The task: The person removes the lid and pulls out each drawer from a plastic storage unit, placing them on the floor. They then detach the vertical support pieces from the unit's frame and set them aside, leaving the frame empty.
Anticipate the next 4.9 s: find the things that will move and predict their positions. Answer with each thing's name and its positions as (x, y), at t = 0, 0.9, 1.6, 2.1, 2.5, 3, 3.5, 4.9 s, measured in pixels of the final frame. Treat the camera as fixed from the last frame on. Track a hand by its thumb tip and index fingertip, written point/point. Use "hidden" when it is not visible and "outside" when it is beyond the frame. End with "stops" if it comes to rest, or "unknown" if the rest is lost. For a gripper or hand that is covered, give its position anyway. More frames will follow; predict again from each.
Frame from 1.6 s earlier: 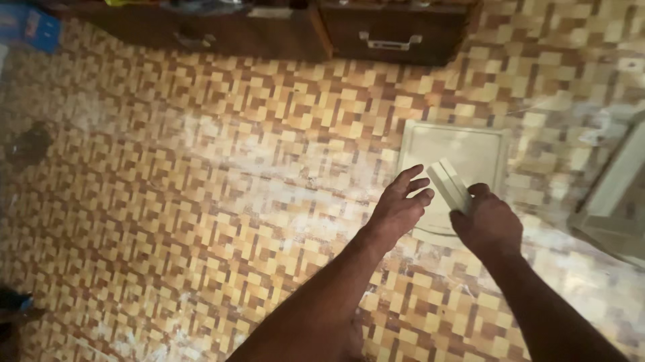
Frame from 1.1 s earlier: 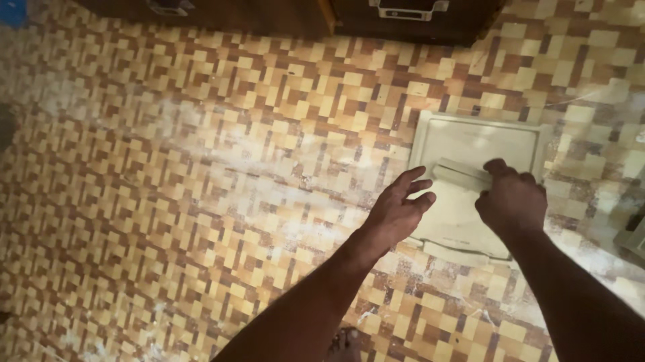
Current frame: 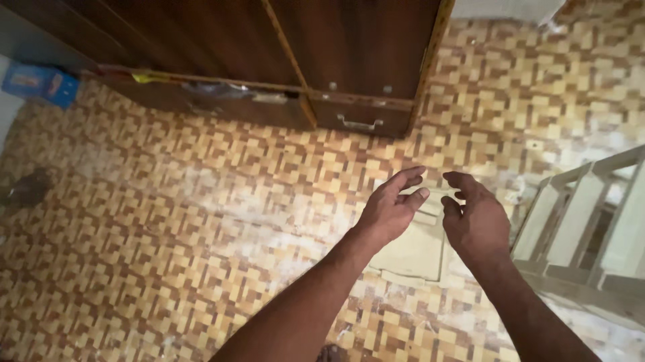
left hand: (426, 192)/(421, 168) outside unknown
right hand: (446, 200)/(449, 177) outside unknown

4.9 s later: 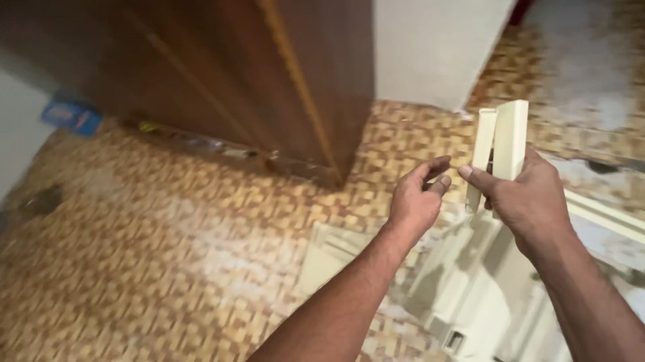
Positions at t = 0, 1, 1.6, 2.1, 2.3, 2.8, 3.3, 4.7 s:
cream plastic support post: (509, 146) (243, 212) (250, 240) (269, 248) (278, 245) (296, 250) (299, 253) (298, 262)
cream plastic support post: (482, 159) (223, 224) (214, 264) (238, 264) (247, 257) (268, 254) (281, 260) (284, 265)
left hand: (448, 178)/(447, 158) (216, 217)/(232, 216) (216, 261)/(223, 256) (240, 266)/(241, 264) (251, 265)/(253, 263) (272, 266)/(272, 262) (286, 272)/(284, 269) (295, 281)/(286, 269)
right hand: (460, 171)/(479, 166) (238, 214)/(250, 213) (252, 243)/(253, 239) (271, 256)/(274, 250) (281, 254)/(285, 247) (299, 258)/(303, 253) (301, 261)/(305, 256) (333, 262)/(341, 255)

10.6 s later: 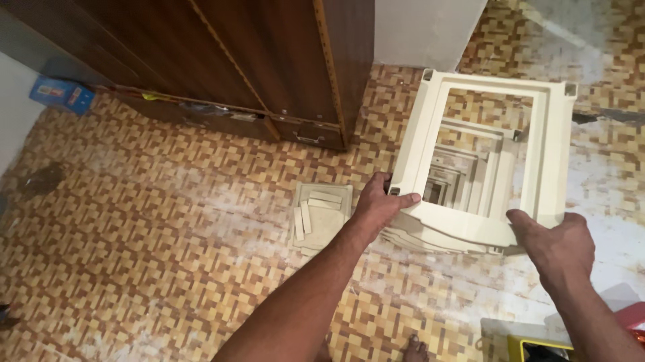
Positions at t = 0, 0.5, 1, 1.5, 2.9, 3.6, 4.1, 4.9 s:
cream rectangular plastic frame: (482, 161) (477, 164) (492, 165) (492, 165) (483, 177) (482, 170) (459, 146) (399, 136)
left hand: (418, 198)/(394, 179) (418, 194)/(390, 178) (420, 195)/(392, 179) (421, 199)/(390, 179) (423, 176)/(398, 183) (429, 175)/(405, 173) (409, 159)/(394, 160) (345, 166)/(335, 167)
right hand: (511, 217)/(547, 230) (501, 220)/(547, 230) (484, 158)/(502, 134) (467, 138)/(484, 105) (423, 89)/(436, 96) (421, 77)/(451, 72) (494, 62)/(528, 29) (417, 73)/(458, 43)

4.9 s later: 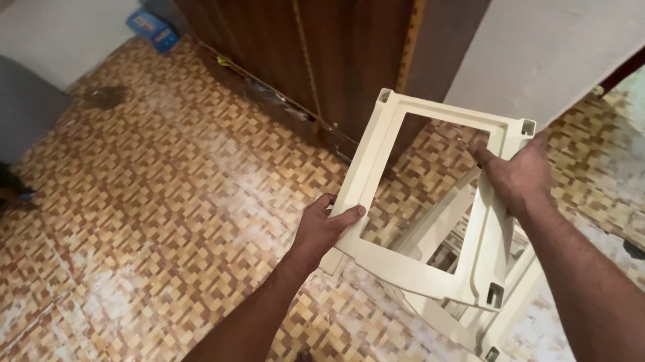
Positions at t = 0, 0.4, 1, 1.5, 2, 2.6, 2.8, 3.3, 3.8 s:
cream rectangular plastic frame: (433, 196) (408, 204) (359, 199) (302, 188) (309, 203) (318, 222) (318, 220) (303, 212) (301, 213)
left hand: (360, 209)/(352, 204) (332, 218)/(324, 214) (288, 218)/(284, 216) (245, 208)/(245, 207) (266, 215)/(262, 216) (285, 239)/(280, 231) (285, 239)/(282, 229) (269, 228)/(269, 227) (264, 228)/(265, 228)
right hand: (475, 147)/(532, 134) (446, 160)/(507, 147) (388, 163)/(431, 148) (331, 185)/(353, 189) (333, 223)/(347, 227) (335, 239)/(346, 239) (334, 237)/(343, 238) (325, 247)/(326, 237) (317, 245)/(320, 236)

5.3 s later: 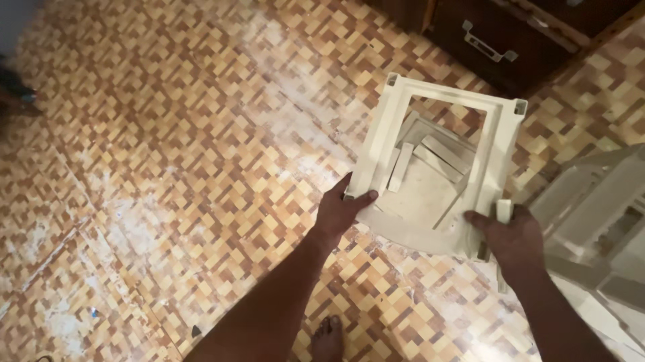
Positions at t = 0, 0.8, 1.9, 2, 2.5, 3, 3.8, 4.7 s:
cream rectangular plastic frame: (436, 166) (431, 177) (424, 98) (432, 101) (430, 108) (403, 60) (424, 138) (439, 176)
cream plastic support post: (503, 231) (470, 240) outside outside outside outside (572, 136) (500, 189)
cream plastic support post: hidden hidden outside outside outside outside (548, 222) (484, 229)
left hand: (373, 198)/(362, 177) (359, 212)/(353, 189) (317, 157)/(333, 179) (319, 161)/(330, 179) (306, 159)/(318, 175) (291, 142)/(312, 156) (327, 152)/(320, 149) (379, 192)/(367, 178)
right hand: (469, 213)/(494, 208) (441, 233)/(473, 227) outside outside outside outside (501, 149)/(532, 167) (468, 192)/(486, 191)

